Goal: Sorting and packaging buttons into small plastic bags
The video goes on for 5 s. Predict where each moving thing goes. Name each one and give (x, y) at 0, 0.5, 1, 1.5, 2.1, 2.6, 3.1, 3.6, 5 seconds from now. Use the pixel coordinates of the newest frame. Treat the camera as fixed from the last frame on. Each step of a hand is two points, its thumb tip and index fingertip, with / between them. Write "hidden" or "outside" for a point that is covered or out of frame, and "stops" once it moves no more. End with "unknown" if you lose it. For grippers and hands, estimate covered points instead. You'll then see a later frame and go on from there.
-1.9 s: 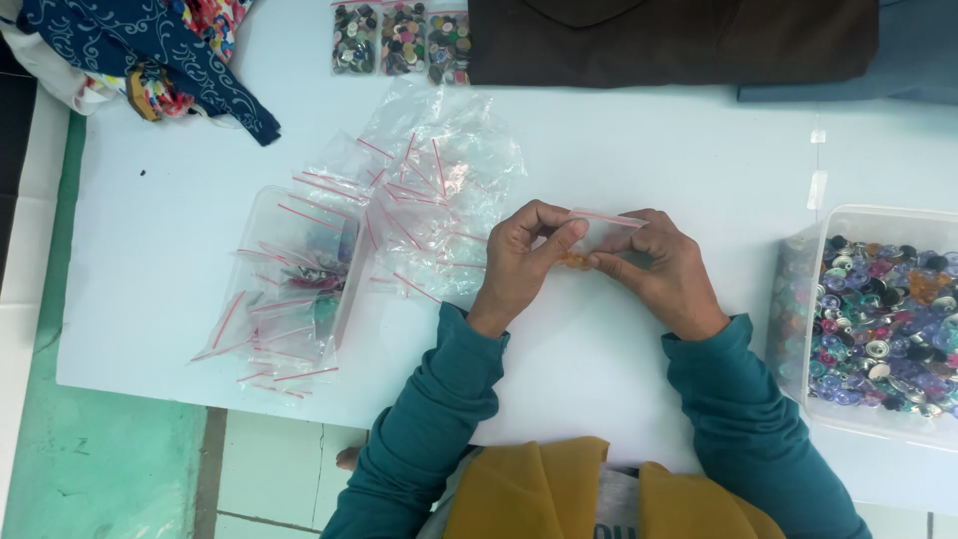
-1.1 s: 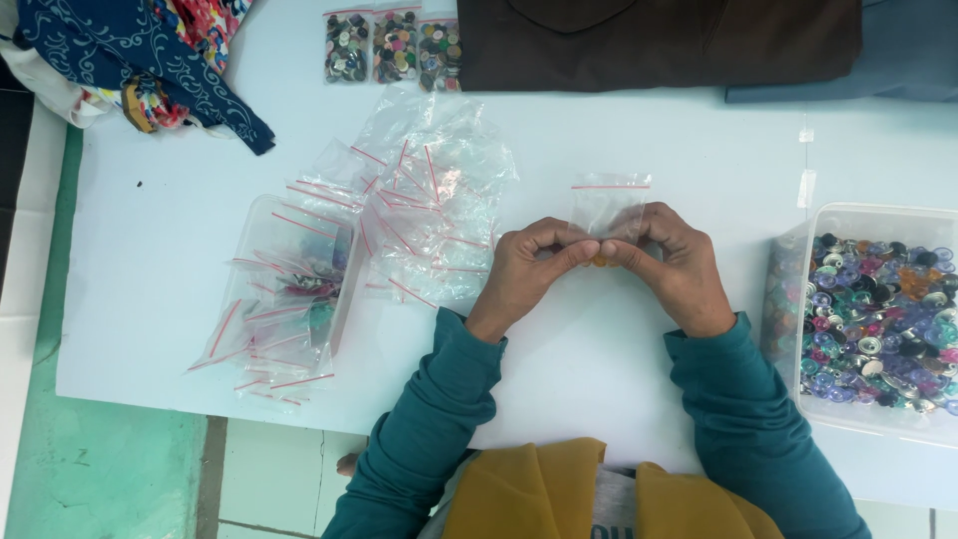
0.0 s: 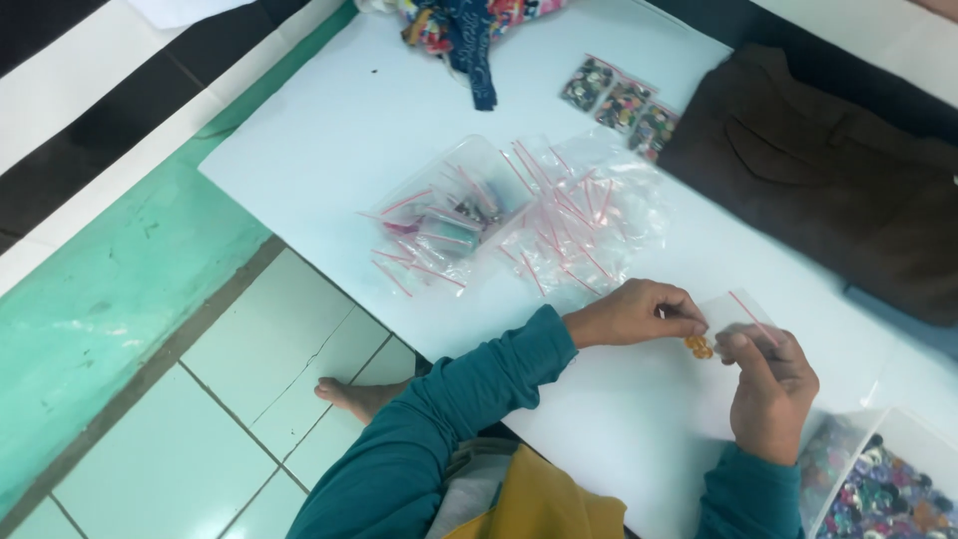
small zip bag of orange buttons: (726, 326) (649, 306) (519, 201) (426, 156) (429, 205) (429, 201) (412, 197) (394, 193) (394, 193)
left hand: (698, 330)/(702, 330) (452, 251)/(465, 231) (394, 212)/(404, 193) (377, 219)/(386, 217) (388, 215)/(399, 189) (396, 225)/(406, 187) (403, 228)/(428, 176) (676, 342)/(716, 308) (853, 489)/(867, 476)
right hand: (736, 338)/(734, 341) (674, 313)/(677, 312) (531, 200)/(534, 196) (419, 147)/(424, 138) (439, 203)/(425, 194) (440, 208)/(425, 207) (440, 218)/(421, 204) (780, 334)/(772, 286) (911, 528)/(930, 501)

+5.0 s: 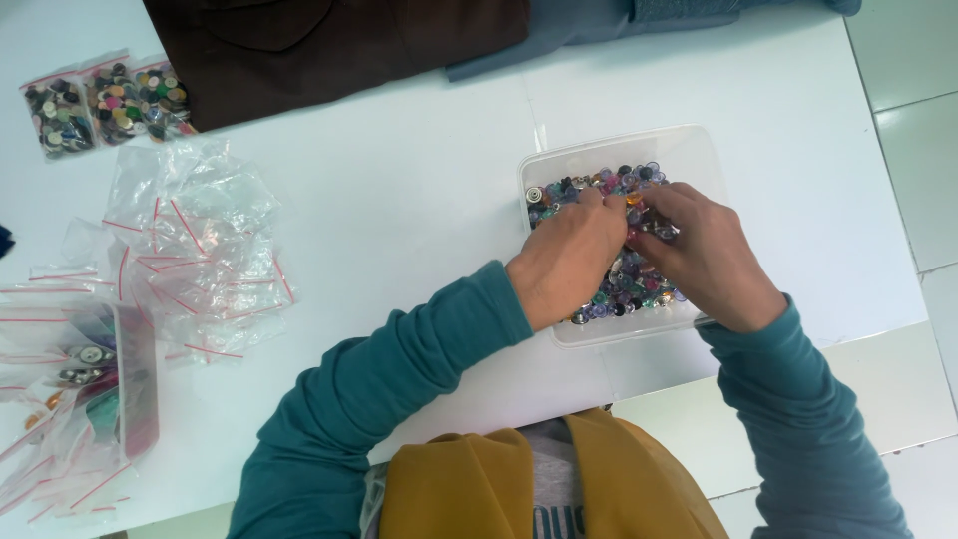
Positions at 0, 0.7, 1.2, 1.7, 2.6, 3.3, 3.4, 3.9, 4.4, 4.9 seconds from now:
translucent purple button: hidden hidden hidden hidden hidden hidden (550, 250) (384, 218) (385, 206) (377, 201)
translucent purple button: hidden hidden hidden hidden hidden hidden (598, 262) (396, 295) (405, 200) (398, 195)
left hand: (599, 231)/(597, 213) (570, 264)/(603, 218) (610, 237)/(626, 217) (582, 264)/(602, 228) (585, 243)/(588, 257) (580, 258)/(574, 245) (546, 262)/(537, 244) (372, 231)/(365, 224) (371, 216)/(361, 208) (371, 217)/(357, 203)
right hand: (634, 237)/(633, 197) (637, 277)/(636, 213) (636, 253)/(634, 200) (673, 245)/(650, 203) (626, 276)/(619, 250) (608, 270)/(612, 249) (599, 273)/(603, 250) (387, 307)/(385, 290) (403, 205)/(399, 195) (403, 208)/(399, 193)

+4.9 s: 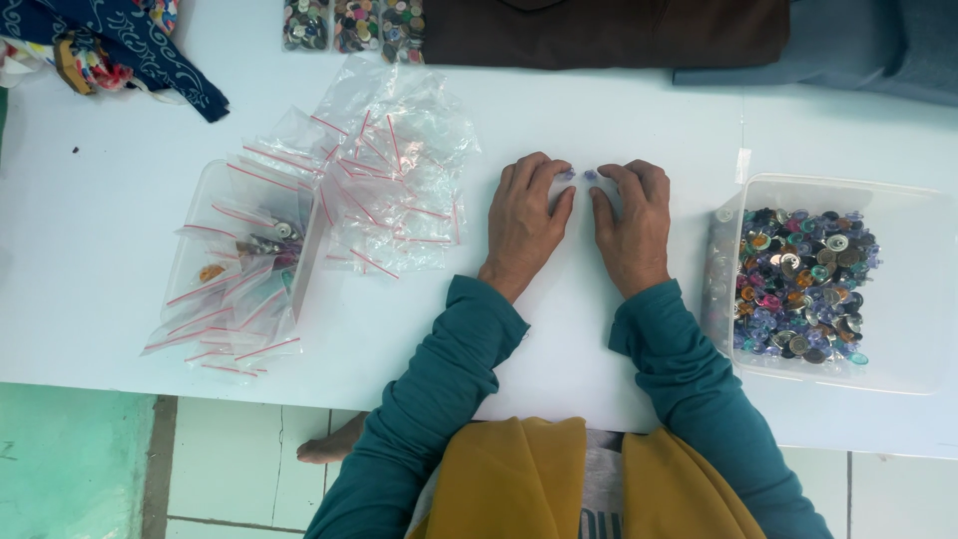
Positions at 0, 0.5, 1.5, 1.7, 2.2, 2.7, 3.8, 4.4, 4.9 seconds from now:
translucent purple button: hidden hidden hidden hidden hidden (621, 261) (588, 200) stops
left hand: (571, 186)/(566, 169) (576, 200)/(580, 179) (763, 306)/(760, 309) (760, 304)/(753, 306) (793, 308)/(794, 297) (580, 206)/(565, 198) (572, 203)/(552, 180) (585, 209)/(601, 203) (813, 299)/(831, 296)
right hand: (600, 188)/(604, 172) (611, 228)/(619, 201) (786, 336)/(789, 320) (782, 338)/(780, 317) (795, 313)/(800, 299) (627, 268)/(629, 252) (604, 197)/(604, 189) (621, 336)/(613, 326) (866, 387)/(877, 368)

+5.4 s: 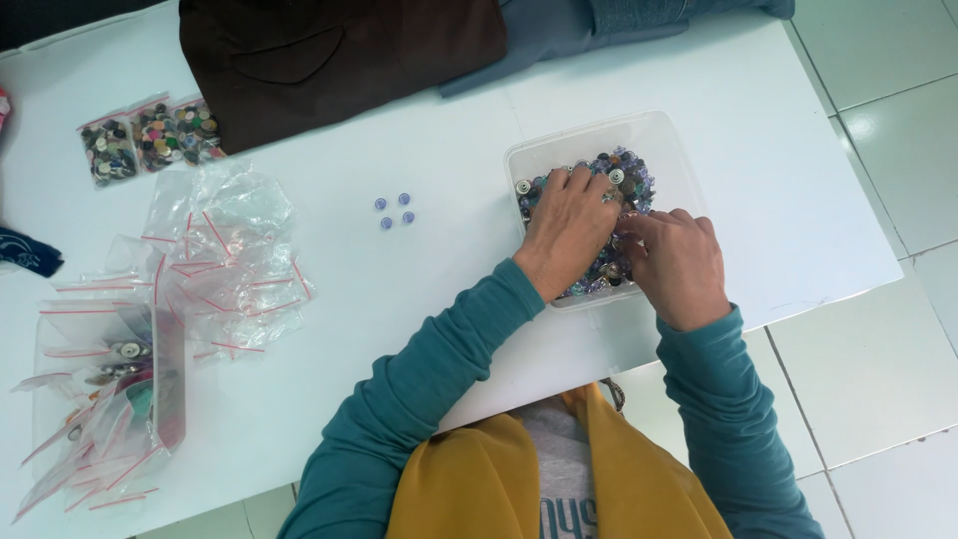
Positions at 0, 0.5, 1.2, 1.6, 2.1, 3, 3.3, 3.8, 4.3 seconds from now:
left hand: (601, 213)/(598, 215) (610, 203)/(601, 208) (393, 251)/(379, 249) (390, 249)/(376, 249) (387, 247)/(368, 235) (523, 246)/(515, 237) (572, 220)/(577, 234) (577, 226)/(579, 220) (587, 228)/(579, 218)
right hand: (631, 245)/(622, 229) (633, 228)/(625, 220) (419, 254)/(406, 249) (406, 246)/(397, 227) (407, 235)/(403, 216) (575, 306)/(561, 300) (647, 230)/(633, 220) (633, 235)/(613, 226) (623, 238)/(617, 222)

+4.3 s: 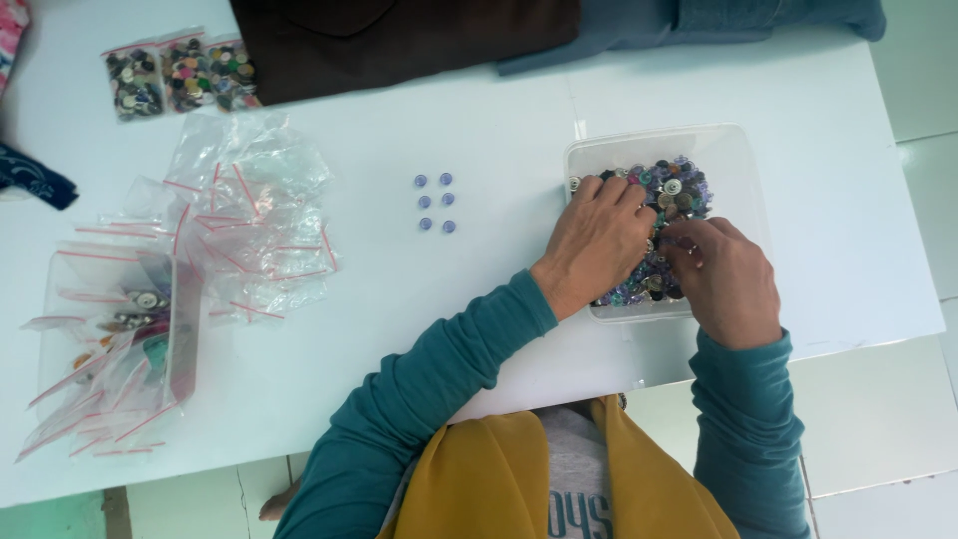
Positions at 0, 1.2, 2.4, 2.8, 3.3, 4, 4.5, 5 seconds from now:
left hand: (639, 236)/(633, 225) (427, 254)/(414, 253) (436, 261)/(426, 245) (491, 251)/(489, 238) (605, 226)/(614, 233) (605, 225)/(606, 237) (606, 226)/(612, 238) (615, 228)/(619, 225)
right hand: (673, 251)/(669, 233) (447, 255)/(451, 241) (455, 257)/(457, 243) (495, 314)/(487, 297) (655, 275)/(655, 260) (644, 287)/(638, 268) (649, 270)/(647, 264) (649, 272)/(650, 248)

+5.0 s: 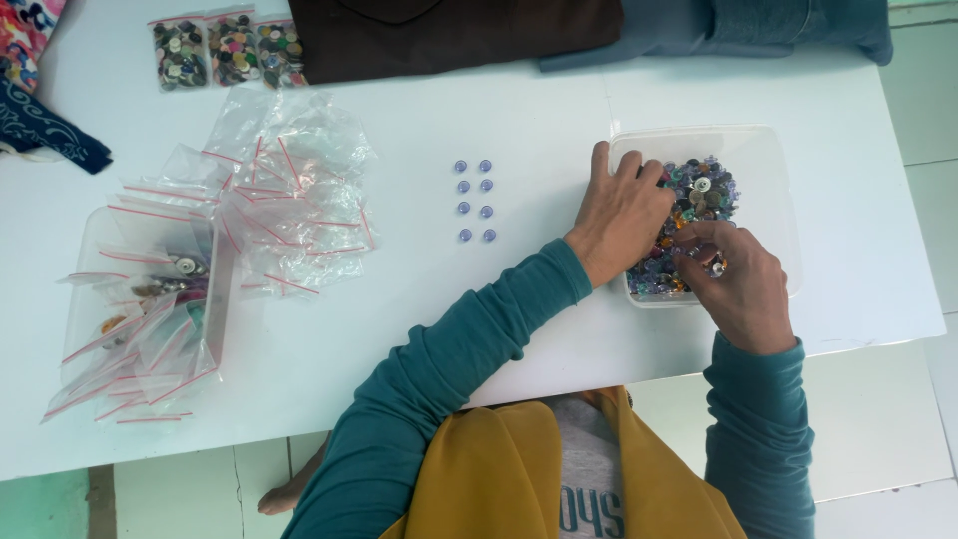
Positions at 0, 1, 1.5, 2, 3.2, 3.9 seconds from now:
translucent purple button: hidden (477, 262) (466, 258) hidden (458, 217) (458, 217)
clear zip bag with red seal: hidden hidden hidden hidden (413, 194) (445, 200)
left hand: (646, 219)/(651, 216) (453, 266)/(449, 260) (410, 264)/(409, 255) (326, 245)/(323, 238) (418, 177)/(406, 190) (440, 189)/(427, 208)
right hand: (679, 260)/(681, 238) (485, 265)/(486, 263) (468, 260)/(469, 251) (357, 153)/(380, 145) (463, 182)/(466, 170) (438, 225)/(451, 208)

